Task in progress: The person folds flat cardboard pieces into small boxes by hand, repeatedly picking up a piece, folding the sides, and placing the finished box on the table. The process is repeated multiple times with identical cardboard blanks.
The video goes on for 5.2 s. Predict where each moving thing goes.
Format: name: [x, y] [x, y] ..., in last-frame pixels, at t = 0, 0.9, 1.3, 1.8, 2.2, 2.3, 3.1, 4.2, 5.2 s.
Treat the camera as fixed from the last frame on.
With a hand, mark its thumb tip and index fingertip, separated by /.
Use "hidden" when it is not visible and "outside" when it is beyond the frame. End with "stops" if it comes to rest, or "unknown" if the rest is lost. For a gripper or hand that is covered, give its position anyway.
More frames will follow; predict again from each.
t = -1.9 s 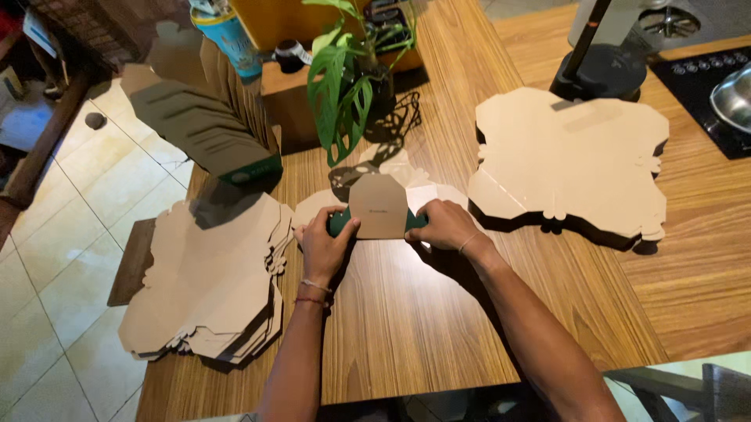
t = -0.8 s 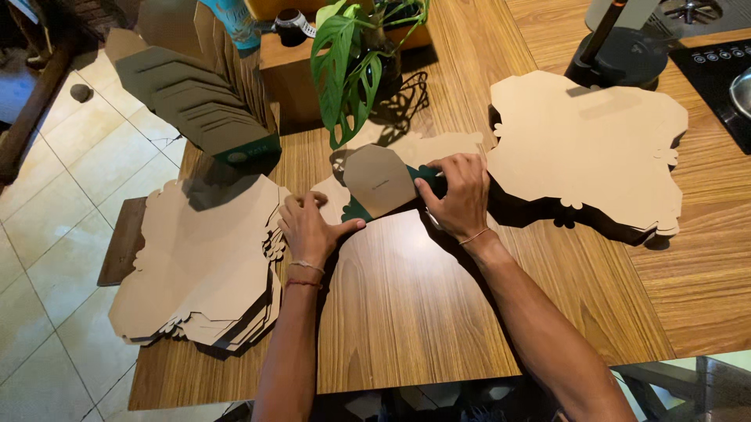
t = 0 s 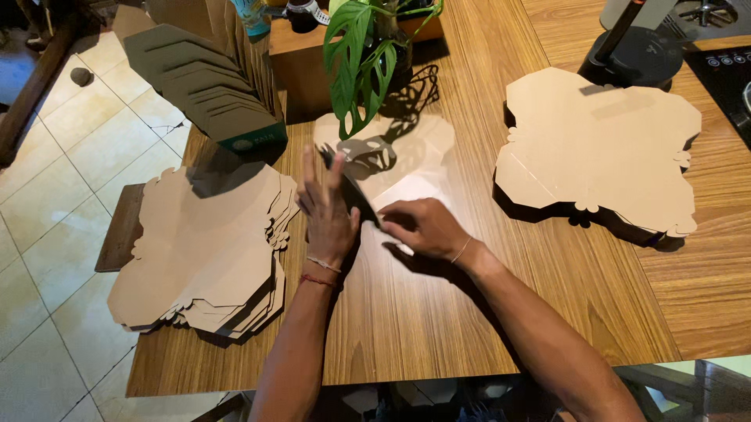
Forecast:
brown and green cardboard box blank: [385, 170] [387, 180] [391, 179] [393, 188] [396, 186] [395, 186] [397, 190] [390, 183] [394, 171]
left hand: [354, 203]/[338, 151] [345, 212]/[350, 182] [355, 221]/[367, 203] [381, 211]/[356, 205] [369, 225]/[361, 213] [366, 225]/[360, 216] [394, 230]/[361, 210] [376, 200]/[342, 194] [371, 211]/[355, 205]
right hand: [381, 227]/[379, 215] [436, 202]/[416, 183] [438, 211]/[420, 193] [415, 210]/[438, 207] [423, 222]/[435, 208] [422, 221]/[433, 206] [397, 226]/[435, 198] [434, 214]/[440, 206] [436, 170]/[456, 174]

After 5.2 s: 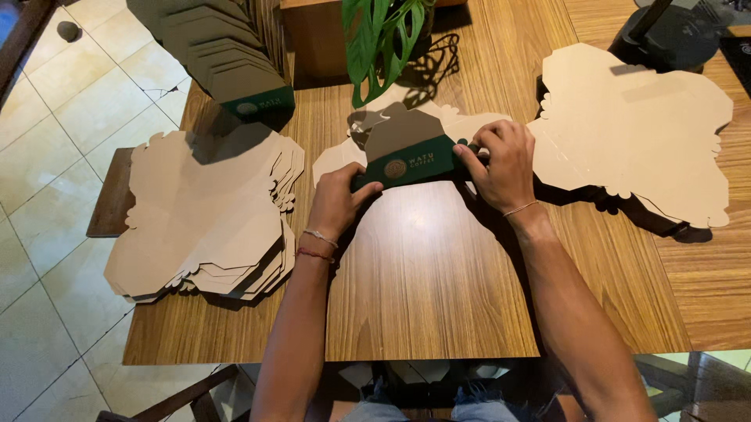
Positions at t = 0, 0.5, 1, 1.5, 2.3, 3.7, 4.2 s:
left hand: [384, 186]/[367, 179] [388, 194]/[376, 187] [385, 197]/[375, 179] [396, 194]/[370, 183] [378, 198]/[360, 176] [363, 181]/[350, 157] [356, 189]/[337, 120]
right hand: [456, 146]/[476, 152] [469, 135]/[495, 150] [470, 138]/[493, 149] [451, 153]/[480, 150] [447, 155]/[481, 154] [449, 154]/[475, 155] [384, 240]/[376, 197]

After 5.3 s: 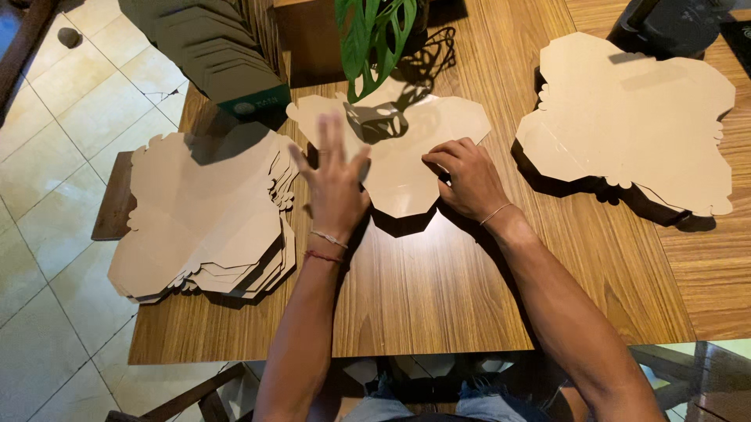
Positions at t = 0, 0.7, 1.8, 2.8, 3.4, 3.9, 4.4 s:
brown and green cardboard box blank: [397, 143] [398, 143] [397, 147] [402, 147] [404, 148] [407, 149] [409, 159]
left hand: [357, 185]/[368, 151] [359, 194]/[374, 170] [374, 198]/[390, 173] [359, 193]/[371, 176] [363, 195]/[378, 183] [371, 189]/[374, 183] [400, 198]/[371, 180]
right hand: [439, 180]/[426, 161] [443, 176]/[432, 165] [449, 187]/[433, 175] [450, 185]/[435, 170] [450, 186]/[437, 178] [439, 189]/[444, 183] [421, 197]/[450, 188]

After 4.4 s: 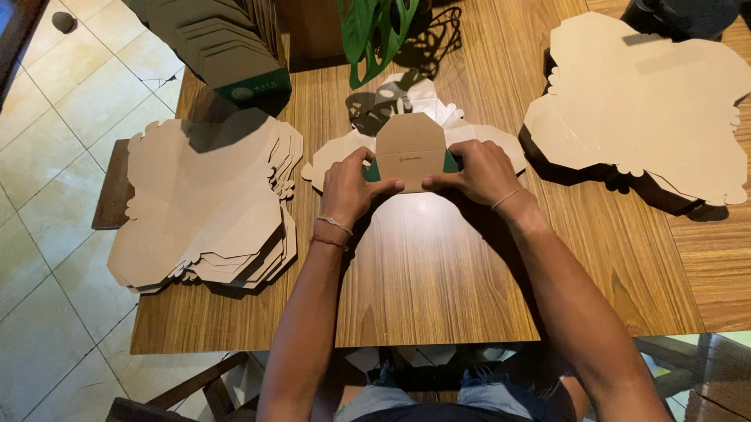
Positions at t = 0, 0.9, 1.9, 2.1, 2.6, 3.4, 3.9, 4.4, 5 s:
brown and green cardboard box blank: [412, 147] [408, 149] [406, 146] [406, 144] [407, 142] [408, 141] [410, 125] stops
left hand: [403, 187]/[372, 168] [410, 189]/[373, 163] [414, 183]/[376, 159] [412, 177]/[377, 153] [409, 175]/[372, 157] [412, 177]/[374, 161] [385, 175]/[372, 163] [383, 178]/[365, 181] [391, 184]/[359, 167]
right hand: [424, 186]/[454, 176] [435, 190]/[453, 170] [457, 188]/[480, 168] [457, 188]/[482, 166] [474, 186]/[471, 168] [475, 188]/[473, 172] [458, 138]/[480, 140] [462, 132]/[486, 136] [458, 129]/[483, 136]

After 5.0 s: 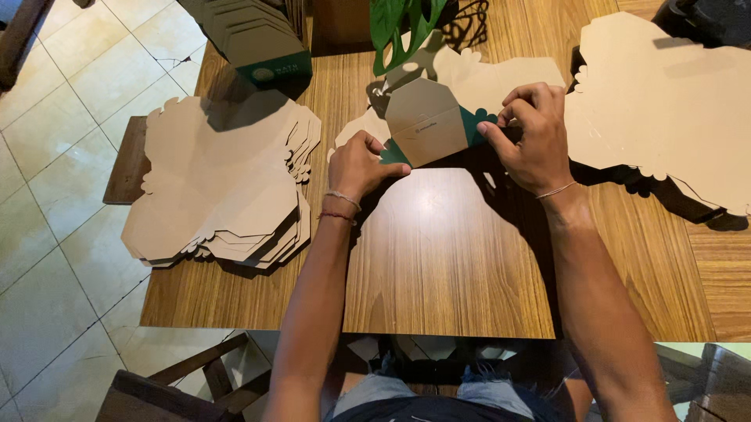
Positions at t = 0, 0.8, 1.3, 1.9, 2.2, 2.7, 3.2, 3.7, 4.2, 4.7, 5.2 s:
brown and green cardboard box blank: [434, 113] [436, 120] [423, 110] [416, 121] [421, 127] [426, 131] [432, 126] [432, 136] stops
left hand: [408, 173]/[377, 155] [383, 187]/[381, 144] [388, 155]/[377, 87] [354, 139]/[351, 132] [375, 159]/[377, 128] [388, 168]/[403, 141] [387, 166]/[391, 163] [412, 167]/[384, 163] [388, 175]/[389, 169] [402, 174]/[382, 178] [404, 163]/[384, 173]
right hand: [481, 121]/[505, 130] [485, 130]/[507, 135] [419, 177]/[430, 173] [472, 165]/[457, 124] [474, 151]/[460, 135] [479, 169]/[457, 146] [474, 166]/[478, 158] [473, 174]/[484, 169] [478, 174]/[476, 165] [448, 164]/[479, 155] [443, 164]/[476, 163]

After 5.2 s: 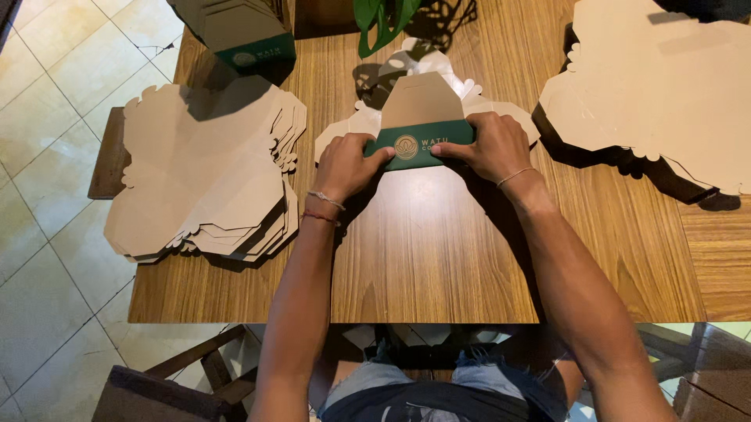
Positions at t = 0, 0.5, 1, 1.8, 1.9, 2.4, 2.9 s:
left hand: [393, 150]/[373, 161] [410, 166]/[372, 161] [421, 170]/[374, 150] [422, 170]/[373, 149] [415, 168]/[372, 152] [402, 137]/[368, 138] [399, 127]/[370, 133]
right hand: [433, 149]/[467, 147] [422, 160]/[465, 142] [420, 168]/[460, 143] [438, 171]/[465, 141] [444, 167]/[463, 143] [471, 157]/[475, 143] [449, 159]/[474, 135]

